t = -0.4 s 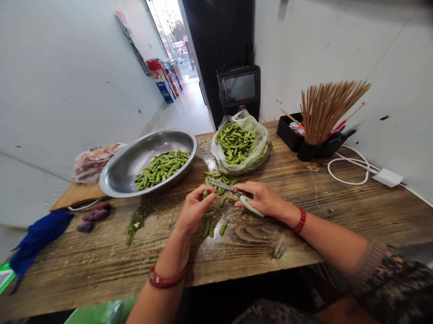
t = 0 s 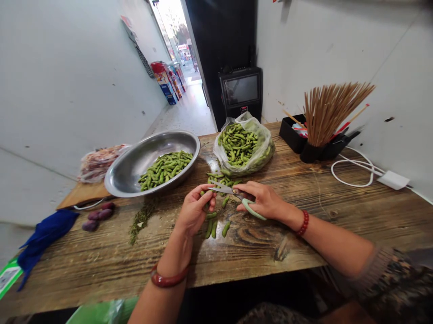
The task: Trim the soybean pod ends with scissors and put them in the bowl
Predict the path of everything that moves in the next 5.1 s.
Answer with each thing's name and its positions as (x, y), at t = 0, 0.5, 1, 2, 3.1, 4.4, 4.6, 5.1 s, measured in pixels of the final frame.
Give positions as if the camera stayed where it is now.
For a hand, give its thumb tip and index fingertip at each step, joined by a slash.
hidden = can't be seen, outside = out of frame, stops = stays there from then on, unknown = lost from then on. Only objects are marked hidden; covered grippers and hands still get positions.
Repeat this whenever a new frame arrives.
handful of green soybean pods: (205, 194) (205, 198) (206, 199) (220, 200) (209, 198) stops
left hand: (215, 193)/(214, 189) (218, 197)/(216, 194) (220, 197)/(217, 196) (227, 203)/(227, 203) (225, 197)/(223, 195) (219, 194)/(217, 191) (220, 195)/(217, 192) (221, 195)/(219, 194)

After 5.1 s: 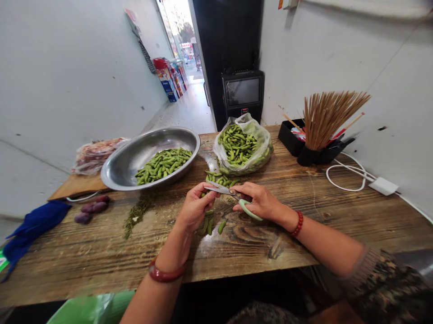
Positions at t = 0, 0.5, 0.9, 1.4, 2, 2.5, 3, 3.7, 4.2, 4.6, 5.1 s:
scissors with pale green handles: (234, 193) (237, 191) (235, 193) (236, 193) (235, 192) (233, 192) (232, 193) (233, 186) (241, 184) (243, 182) (235, 187)
handful of green soybean pods: (204, 195) (196, 196) (192, 206) (201, 210) (199, 197) (205, 190) (206, 194) (213, 194) (214, 192) (215, 189) (211, 189)
left hand: (219, 192)/(216, 191) (200, 183)/(199, 188) (208, 204)/(208, 205) (211, 210)/(210, 210) (210, 190)/(216, 188) (220, 190)/(218, 190) (221, 192)/(225, 192) (226, 191)/(229, 188) (229, 190)/(229, 189) (228, 190)/(228, 190) (225, 189)/(226, 188)
right hand: (235, 210)/(231, 191) (236, 206)/(233, 189) (236, 208)/(232, 191) (237, 208)/(233, 190) (229, 204)/(227, 184) (232, 206)/(229, 185) (229, 206)/(226, 185) (231, 199)/(229, 178) (238, 198)/(238, 177) (240, 194)/(241, 175) (236, 201)/(234, 181)

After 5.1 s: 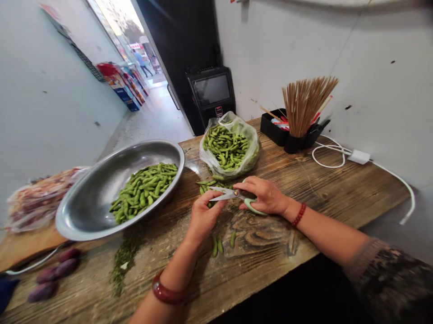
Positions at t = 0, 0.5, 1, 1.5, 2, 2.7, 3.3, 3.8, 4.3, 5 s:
handful of green soybean pods: (212, 203) (212, 206) (215, 204) (219, 205) (217, 205) (214, 207) (214, 209) (215, 209) (215, 205) (214, 214)
left hand: (227, 199)/(227, 197) (229, 202)/(229, 201) (230, 201)/(231, 200) (235, 199)/(234, 199) (234, 201)/(233, 199) (229, 205)/(230, 203) (232, 206)/(233, 204) (231, 206)/(233, 205) (229, 203)/(229, 199) (227, 200)/(221, 201)
right hand: (241, 208)/(234, 187) (241, 213)/(234, 189) (246, 211)/(238, 187) (245, 213)/(239, 188) (245, 213)/(238, 189) (244, 217)/(235, 191) (244, 220)/(235, 194) (244, 220)/(235, 194) (243, 211)/(238, 191) (242, 218)/(235, 193)

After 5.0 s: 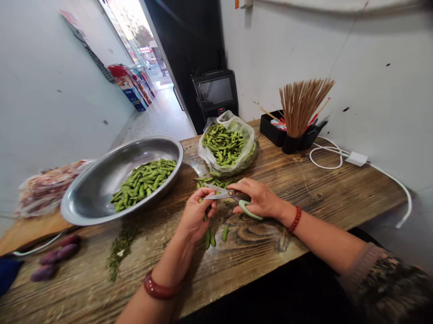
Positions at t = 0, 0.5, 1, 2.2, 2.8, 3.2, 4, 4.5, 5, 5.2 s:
scissors with pale green handles: (233, 195) (238, 183) (236, 186) (233, 192) (232, 195) (235, 189) (214, 192) stops
handful of green soybean pods: (206, 207) (196, 205) (202, 217) (198, 211) (207, 201) (208, 208) (185, 201) stops
green soybean pod: (208, 238) (208, 238) (208, 238) (205, 194) hidden hidden hidden hidden hidden hidden
left hand: (219, 194)/(214, 195) (203, 189)/(201, 196) (212, 225)/(215, 221) (208, 195)/(206, 194) (221, 198)/(221, 195) (218, 193)/(217, 196) (203, 198)/(202, 195) (206, 198)/(205, 197) stops
right hand: (234, 213)/(228, 189) (237, 198)/(235, 180) (237, 201)/(235, 183) (234, 208)/(229, 188) (234, 211)/(229, 190) (236, 206)/(231, 185) (219, 212)/(210, 189) (219, 213)/(211, 189) stops

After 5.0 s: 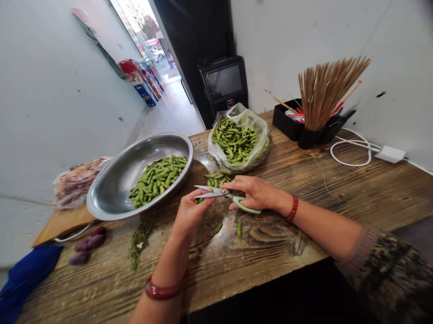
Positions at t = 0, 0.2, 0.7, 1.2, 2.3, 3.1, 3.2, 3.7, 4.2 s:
scissors with pale green handles: (225, 193) (226, 193) (228, 189) (226, 190) (229, 184) (228, 185) (228, 185) (223, 198) (225, 197)
handful of green soybean pods: (198, 201) (198, 201) (197, 208) (202, 209) (195, 203) (203, 210) (197, 204) (194, 210) (196, 208)
curved green soybean pod: (216, 229) (216, 229) (216, 229) (216, 229) (216, 229) (216, 207) (209, 197) hidden hidden
left hand: (218, 198)/(216, 195) (218, 199)/(215, 194) (207, 193)/(204, 191) (212, 193)/(210, 192) (200, 190)/(204, 192) (218, 211)/(214, 212) (214, 202)/(211, 202) stops
right hand: (231, 210)/(222, 188) (232, 209)/(223, 190) (229, 208)/(222, 183) (229, 209)/(221, 185) (229, 203)/(224, 181) (228, 202)/(223, 180) (228, 204)/(222, 180) (229, 216)/(219, 190) (232, 213)/(222, 194)

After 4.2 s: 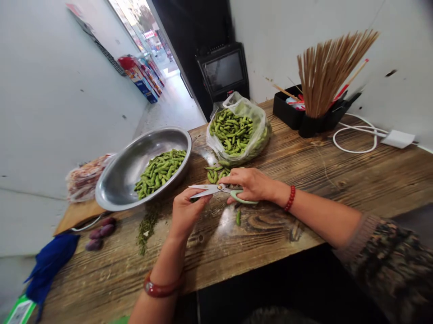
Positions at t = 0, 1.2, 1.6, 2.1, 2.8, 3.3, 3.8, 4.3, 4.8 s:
scissors with pale green handles: (223, 188) (230, 170) (230, 168) (228, 172) (227, 171) (238, 152) (243, 143) (242, 145) (240, 151)
handful of green soybean pods: (195, 199) (224, 194) (210, 189) (213, 190) (214, 189) (132, 148) hidden hidden hidden
small pile of soybean pods: (218, 174) (218, 174) (218, 174) (218, 174) (218, 174) (218, 174) (229, 173) (235, 185) (235, 185)
left hand: (213, 195)/(211, 191) (231, 178)/(229, 180) (215, 174)/(215, 176) (215, 174)/(212, 172) (215, 174)/(215, 174) (136, 147)/(130, 139) (226, 177)/(220, 168) (222, 175)/(224, 174) (224, 178)/(224, 178)
right hand: (230, 203)/(220, 185) (228, 185)/(225, 166) (231, 184)/(227, 165) (230, 190)/(225, 169) (230, 186)/(225, 169) (232, 167)/(232, 149) (237, 155)/(238, 140) (236, 157)/(237, 142) (234, 161)/(235, 146)

